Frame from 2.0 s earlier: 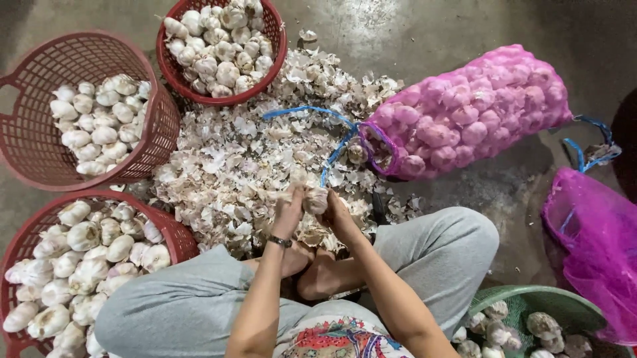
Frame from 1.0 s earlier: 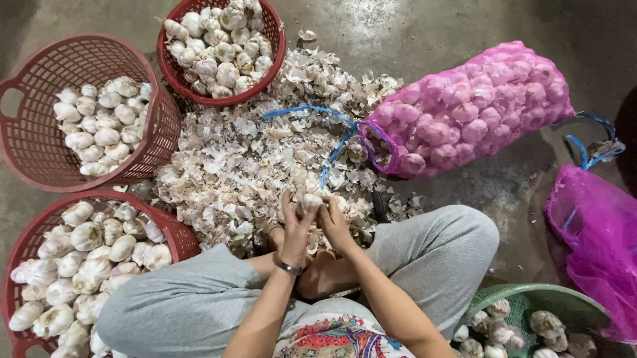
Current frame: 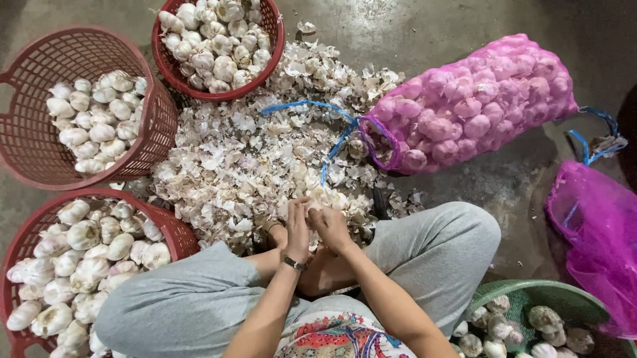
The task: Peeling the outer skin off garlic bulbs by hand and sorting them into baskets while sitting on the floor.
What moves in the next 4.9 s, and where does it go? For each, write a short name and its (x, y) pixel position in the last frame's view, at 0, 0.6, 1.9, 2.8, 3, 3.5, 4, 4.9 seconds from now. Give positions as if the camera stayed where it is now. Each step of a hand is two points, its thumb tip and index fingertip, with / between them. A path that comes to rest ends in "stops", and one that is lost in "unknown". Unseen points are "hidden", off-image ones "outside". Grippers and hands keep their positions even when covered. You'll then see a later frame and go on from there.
small garlic bulb: (356, 147) (356, 147) (356, 147) (356, 147) (356, 147) (356, 147) (353, 152) (300, 194)
left hand: (305, 200)/(310, 195) (287, 198)/(300, 200) (314, 225)/(313, 200) (307, 226)/(301, 201) (306, 222)/(303, 198) (312, 223)/(304, 204) (200, 195)/(186, 170) (301, 205)/(308, 187)
right hand: (307, 209)/(313, 222) (315, 209)/(315, 216) (324, 193)/(324, 212) (305, 205)/(299, 198) (307, 215)/(305, 196) (310, 210)/(316, 211) (352, 172)/(355, 150) (313, 206)/(305, 194)

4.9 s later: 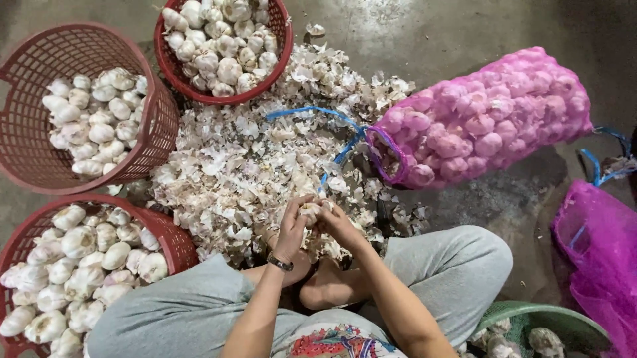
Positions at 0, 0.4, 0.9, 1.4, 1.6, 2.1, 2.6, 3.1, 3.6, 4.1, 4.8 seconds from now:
white garlic bulb: hidden hidden hidden hidden hidden (366, 168) (320, 217) (330, 223) (321, 235) (318, 236) (310, 229)
pink mesh sack of garlic: (482, 117) (482, 117) (482, 117) (506, 111) (507, 116) (484, 115) (480, 121) stops
left hand: (306, 214)/(314, 196) (307, 212)/(315, 202) (301, 184)/(308, 192) (284, 181)/(283, 166) (295, 226)/(298, 217) (306, 230)/(309, 220) (319, 234)/(308, 201) (330, 242)/(324, 209) (309, 220)/(322, 225) (310, 220)/(311, 218) (297, 226)/(311, 214)
right hand: (318, 215)/(310, 203) (320, 218)/(314, 207) (319, 210)/(318, 206) (387, 135)/(398, 118) (383, 134)/(396, 115) (356, 165)/(357, 173) (327, 195)/(321, 213) (328, 223)/(325, 219) (335, 215)/(328, 239) (324, 222)/(323, 230) (317, 242)/(319, 222)

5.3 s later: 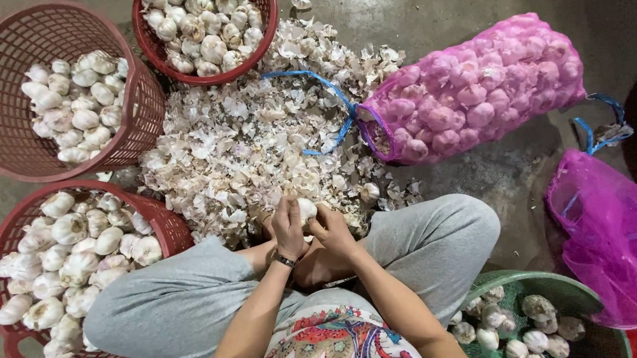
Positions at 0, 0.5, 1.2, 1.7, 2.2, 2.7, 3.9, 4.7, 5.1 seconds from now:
white garlic bulb: (305, 210) (306, 210) (239, 110) hidden hidden hidden hidden hidden hidden
white garlic bulb: (369, 191) (369, 191) (370, 183) (325, 192) (320, 208) (215, 144) hidden hidden hidden
white garlic bulb: hidden hidden hidden hidden hidden hidden (286, 171) (322, 202) (336, 196)
left hand: (295, 201)/(302, 202) (299, 201)/(302, 203) (212, 116)/(238, 109) (305, 215)/(296, 188) (309, 205)/(316, 192) (206, 143)/(216, 135) (259, 179)/(254, 167) (310, 206)/(310, 210) (330, 207)/(328, 179)
right hand: (310, 220)/(309, 219) (313, 221)/(311, 220) (354, 195)/(359, 182) (324, 174)/(316, 186) (321, 184)/(315, 202) (343, 164)/(347, 153) (336, 176)/(343, 161) (316, 219)/(318, 181) (344, 180)/(330, 193)

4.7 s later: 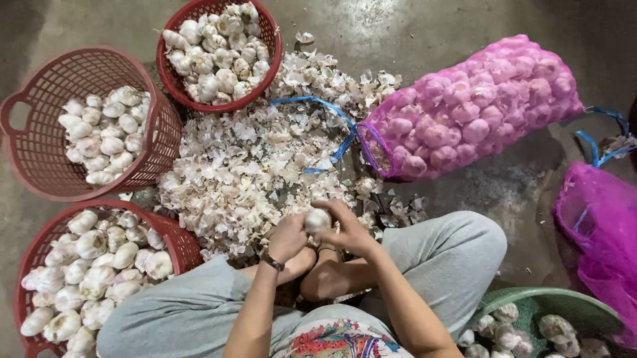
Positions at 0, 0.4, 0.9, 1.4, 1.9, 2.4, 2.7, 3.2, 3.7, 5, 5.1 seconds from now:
white garlic bulb: (317, 221) (331, 214) (324, 220) (217, 171) hidden hidden hidden hidden hidden hidden hidden
white garlic bulb: (369, 186) (369, 186) (369, 186) (346, 193) (326, 199) (314, 216) (317, 220) (317, 219) (316, 222) (284, 224) (288, 231)
left hand: (307, 225)/(308, 228) (325, 225)/(323, 198) (325, 221)/(319, 208) (198, 168)/(216, 165) (282, 215)/(282, 202) (320, 227)/(314, 199) (328, 230)/(317, 201) (326, 230)/(314, 207) (310, 215)/(310, 211) (262, 207)/(285, 210) (270, 210)/(288, 216)
right hand: (312, 238)/(313, 200) (339, 199)/(328, 211) (334, 205)/(325, 215) (341, 214)/(348, 197) (325, 183)/(324, 189) (322, 204)/(310, 207) (322, 205)/(317, 214) (329, 196)/(316, 215) (326, 201)/(319, 204) (314, 217)/(319, 204) (322, 202)/(330, 186)

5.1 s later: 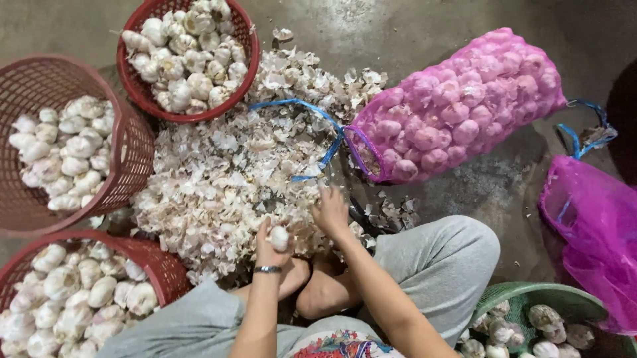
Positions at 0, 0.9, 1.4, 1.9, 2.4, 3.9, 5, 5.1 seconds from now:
large white garlic bulb: hidden (350, 156) (320, 223) (319, 234) (312, 219) (10, 162) (65, 181) (65, 181)
white garlic bulb: hidden hidden (338, 138) (338, 138) (338, 138) (348, 137) (308, 224) (307, 225)
left hand: (259, 216)/(278, 221) (293, 220)/(293, 208) (327, 245)/(314, 210) (317, 256)/(309, 213) (318, 226)/(310, 211) (54, 210)/(68, 195) (314, 235)/(307, 205) (315, 234)/(307, 205)
right hand: (313, 206)/(320, 189) (338, 153)/(344, 162) (318, 196)/(323, 218) (312, 228)/(318, 238) (322, 203)/(323, 205) (348, 160)/(343, 134) (312, 211)/(304, 214) (315, 211)/(306, 219)

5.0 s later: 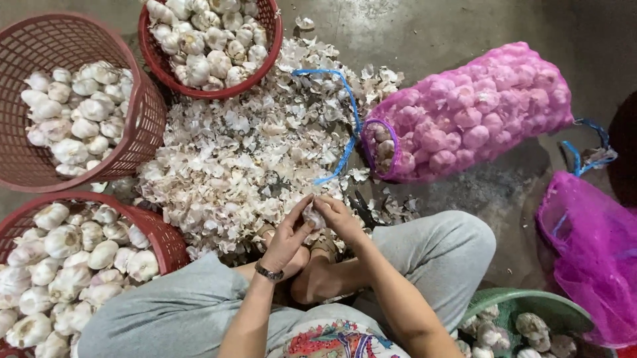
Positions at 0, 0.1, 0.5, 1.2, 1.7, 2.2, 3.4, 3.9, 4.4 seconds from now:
white garlic bulb: (315, 215) (314, 216) (313, 218) (154, 132) hidden hidden hidden hidden hidden
white garlic bulb: hidden hidden hidden hidden hidden (327, 193) (299, 224) (298, 219) (295, 229)
left hand: (319, 225)/(314, 196) (321, 225)/(314, 196) (323, 226)/(314, 197) (188, 157)/(176, 144) (240, 219)/(236, 202) (284, 217)/(278, 198) (279, 213)/(295, 232) (301, 232)/(293, 203) (296, 244)/(281, 196)
right hand: (318, 203)/(309, 206) (320, 203)/(311, 211) (318, 203)/(318, 218) (355, 164)/(357, 150) (377, 145)/(378, 138) (318, 164)/(312, 164) (298, 214)/(293, 217) (313, 212)/(303, 225) (300, 222)/(299, 220)

